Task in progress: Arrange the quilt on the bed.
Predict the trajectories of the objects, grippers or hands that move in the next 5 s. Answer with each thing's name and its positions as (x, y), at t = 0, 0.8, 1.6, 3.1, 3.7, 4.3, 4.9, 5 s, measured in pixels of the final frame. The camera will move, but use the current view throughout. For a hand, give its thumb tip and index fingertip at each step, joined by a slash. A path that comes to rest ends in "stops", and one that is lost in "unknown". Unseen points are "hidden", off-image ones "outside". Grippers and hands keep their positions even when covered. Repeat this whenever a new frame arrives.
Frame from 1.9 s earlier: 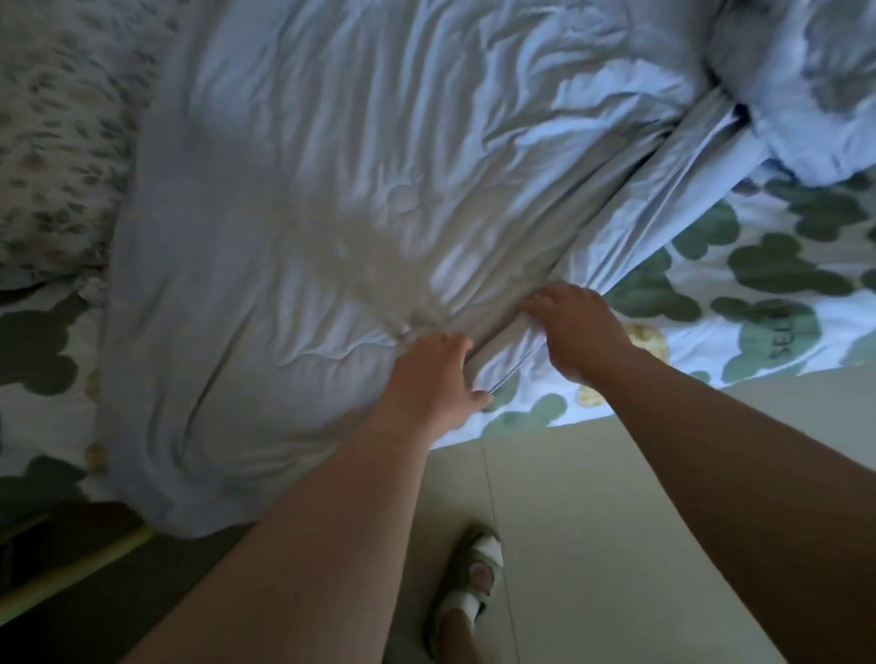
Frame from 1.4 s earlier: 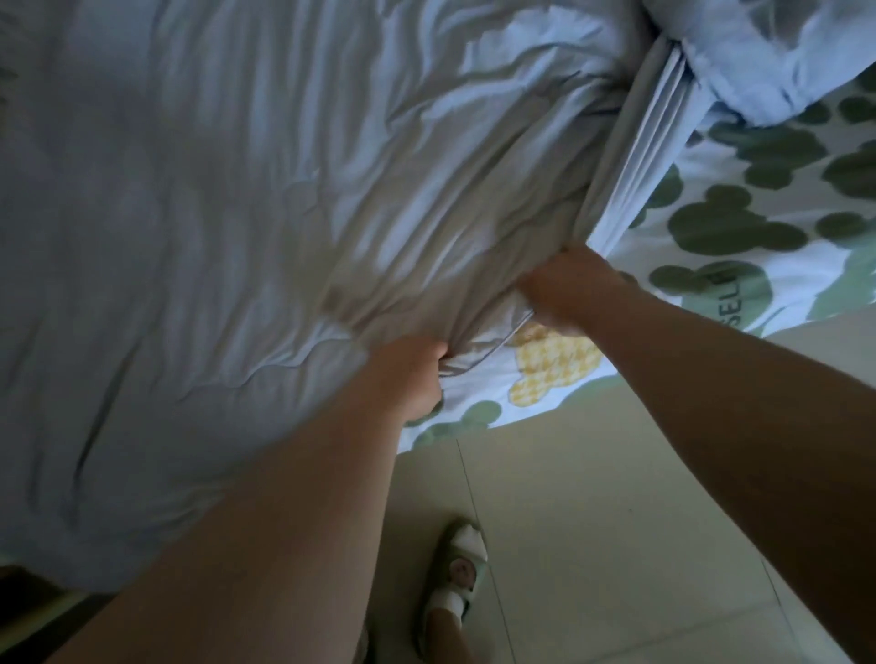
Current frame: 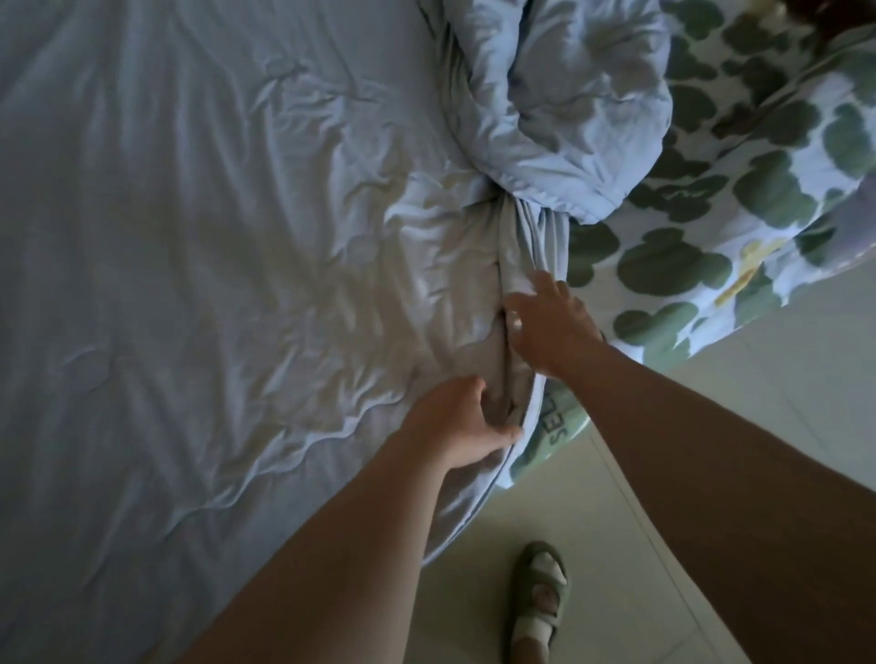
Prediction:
light gray quilt: (287, 260) (350, 260) (375, 240) (465, 131) stops
white bed sheet with green mouse pattern: (725, 205) (821, 188) (780, 172) (789, 194) (739, 194) (729, 164) (714, 221) (713, 219)
left hand: (526, 430)/(490, 403) (627, 364)/(591, 315) (607, 293)/(582, 262) (737, 340)/(702, 333) (868, 289)/(803, 227) (792, 236)/(773, 222) (855, 312)/(824, 295) (844, 299)/(813, 284)
right hand: (516, 317)/(506, 301) (683, 277)/(684, 274) (680, 207)/(673, 190) (822, 261)/(820, 264) outside outside outside outside

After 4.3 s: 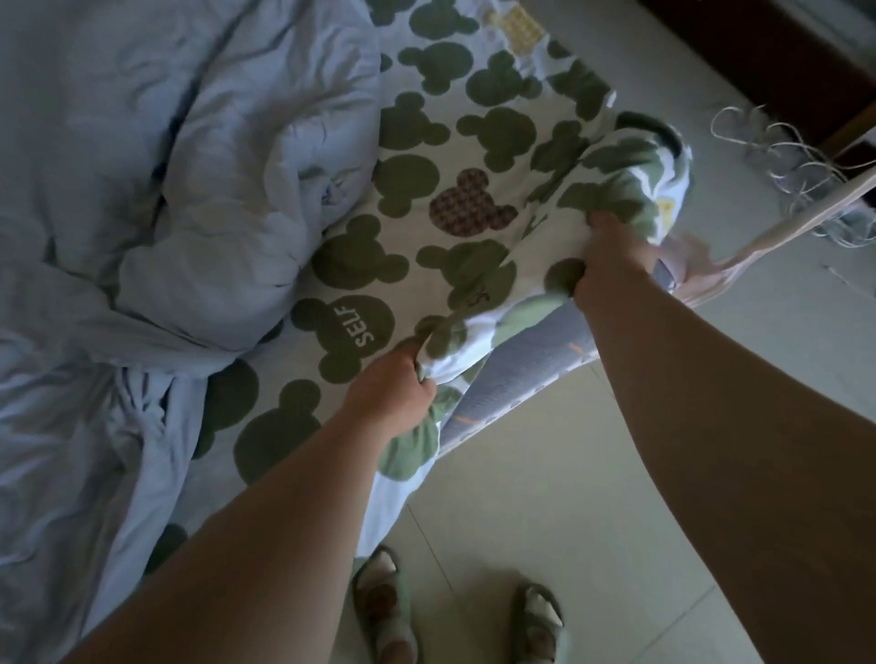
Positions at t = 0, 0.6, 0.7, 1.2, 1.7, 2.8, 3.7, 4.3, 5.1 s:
light gray quilt: (151, 233) (151, 233) (151, 233) (151, 233) (18, 367) (182, 347) (273, 307) (286, 290) (422, 256)
white bed sheet with green mouse pattern: (452, 246) (497, 317) (500, 318) (792, 303) stops
left hand: (428, 372)/(429, 345) (541, 443)/(527, 414) (522, 432)/(508, 404) (239, 416)/(207, 394) (141, 414)/(130, 386) (379, 487)/(389, 468) (480, 375)/(440, 342) (457, 344)/(424, 310) (613, 376)/(532, 327)
right hand: (591, 212)/(613, 222) (679, 367)/(689, 357) (630, 357)/(637, 343) (340, 337)/(331, 308) (183, 333)/(161, 298) (550, 270)/(556, 236) (506, 279)/(488, 235) (451, 223)/(444, 207) (630, 282)/(607, 211)

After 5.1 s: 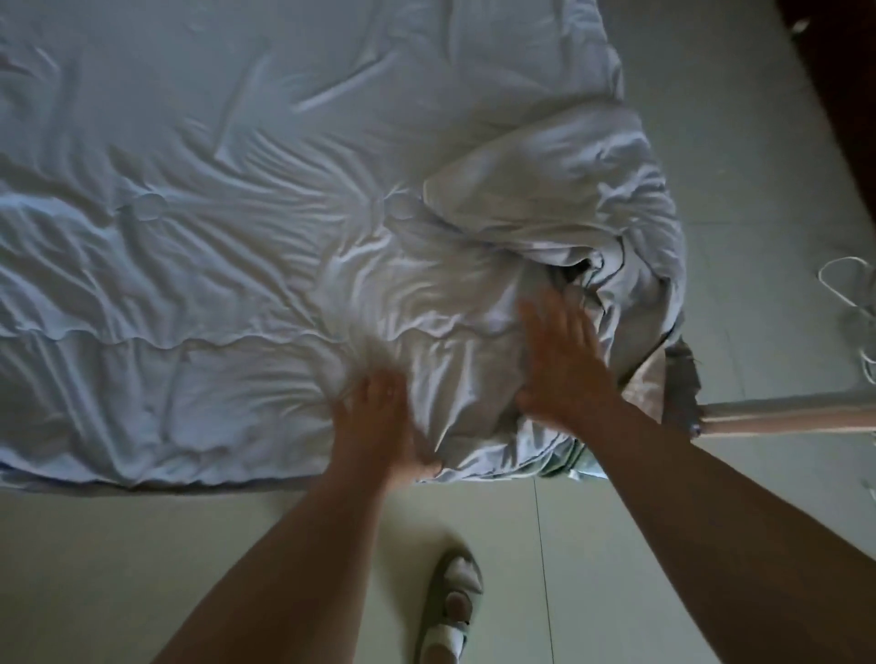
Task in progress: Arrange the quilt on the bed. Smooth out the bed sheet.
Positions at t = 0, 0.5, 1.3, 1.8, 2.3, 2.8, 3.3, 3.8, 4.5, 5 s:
light gray quilt: (328, 246) (303, 265) (310, 280) (366, 267) (399, 274) (330, 205) hidden (299, 140) (299, 140) outside
left hand: (441, 459)/(398, 367) (353, 440)/(345, 417) (369, 437)/(379, 422) (420, 455)/(406, 400) (467, 449)/(462, 416) (481, 457)/(467, 429) (593, 554)/(570, 499) outside outside outside/(817, 256)
right hand: (511, 375)/(523, 291) (526, 389)/(521, 376) (590, 342)/(603, 300) (607, 369)/(657, 301) (617, 380)/(653, 357) (609, 423)/(620, 411) outside/(854, 554) outside outside outside

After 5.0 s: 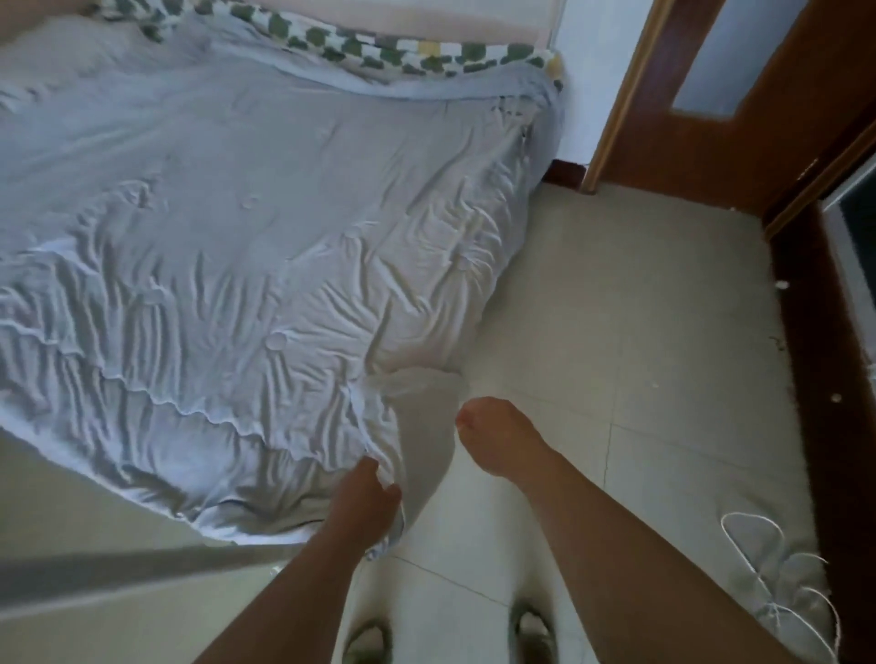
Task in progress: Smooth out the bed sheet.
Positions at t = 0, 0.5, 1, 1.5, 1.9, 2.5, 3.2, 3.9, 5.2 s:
light gray quilt: (260, 260) (319, 318) (341, 355) (344, 365) (340, 332) (335, 289) (369, 244) (413, 179) (433, 164)
left hand: (392, 480)/(378, 464) (416, 483)/(400, 468) (384, 530)/(357, 550) (344, 571)/(336, 577) unknown
right hand: (467, 419)/(462, 436) (454, 412)/(444, 417) (457, 442)/(456, 454) (444, 460)/(440, 471) (462, 427)/(459, 435) (425, 336)/(414, 326) (462, 254)/(451, 234) (493, 197)/(477, 188) (512, 177)/(488, 170)

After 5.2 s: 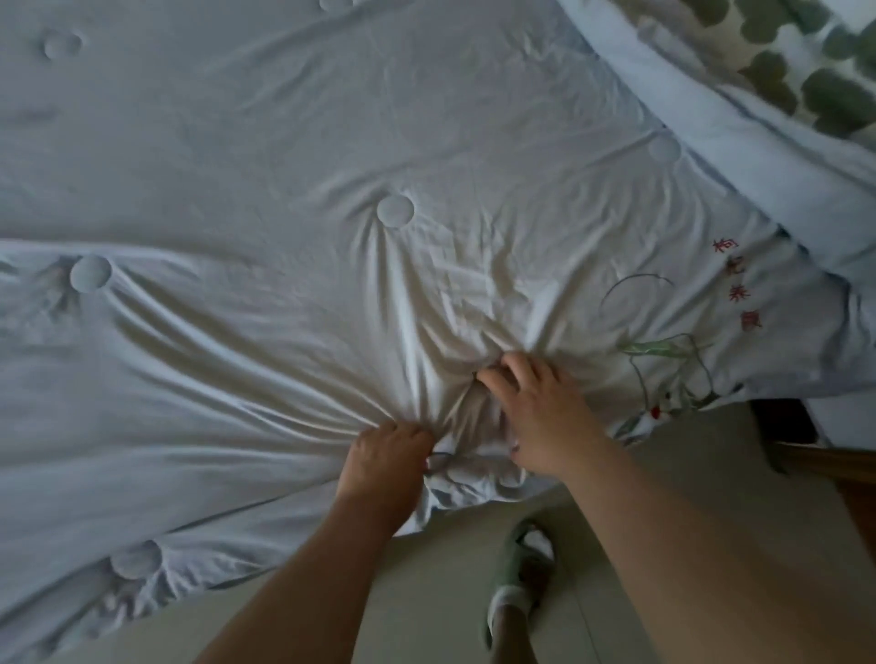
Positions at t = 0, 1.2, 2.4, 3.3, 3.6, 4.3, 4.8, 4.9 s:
light gray quilt: (383, 260) (479, 255) (682, 188) (737, 170) (763, 137) (682, 53) (622, 4) (609, 3)
left hand: (428, 462)/(429, 447) (559, 442)/(563, 417) (779, 333)/(710, 300) (849, 307)/(787, 273) (829, 271)/(791, 252) (773, 147)/(749, 143) (704, 103)/(679, 87) (690, 99)/(663, 76)
right hand: (506, 440)/(484, 374) (671, 403)/(658, 406) outside outside outside outside (817, 96)/(810, 60) (768, 106)/(747, 64)

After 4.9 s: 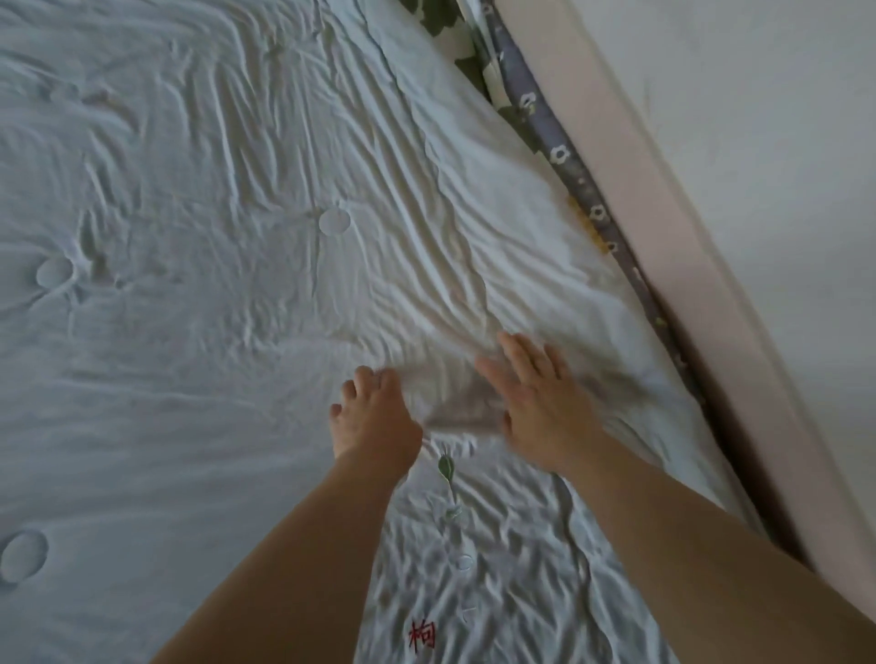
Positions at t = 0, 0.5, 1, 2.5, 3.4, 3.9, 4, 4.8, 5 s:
light gray quilt: (301, 315) (311, 309) (351, 257) (341, 247) (339, 251) (335, 259) (330, 256) (312, 190) (316, 191)
white bed sheet with green mouse pattern: (458, 48) (458, 48) (496, 52) (518, 74) (522, 91) (515, 88) (527, 105) stops
left hand: (408, 411)/(388, 374) (414, 363)/(379, 322) (429, 343)/(398, 289) (416, 325)/(393, 283) (426, 342)/(394, 283) (429, 347)/(396, 283) (430, 348)/(397, 284) (387, 267)/(340, 230) (389, 265)/(345, 232)
right hand: (510, 414)/(489, 361) (446, 339)/(425, 304) (549, 196)/(558, 181) (584, 228)/(589, 225) (586, 225)/(586, 229) (576, 198)/(579, 187) (511, 217)/(499, 194) (477, 265)/(484, 238) (476, 265)/(485, 236)

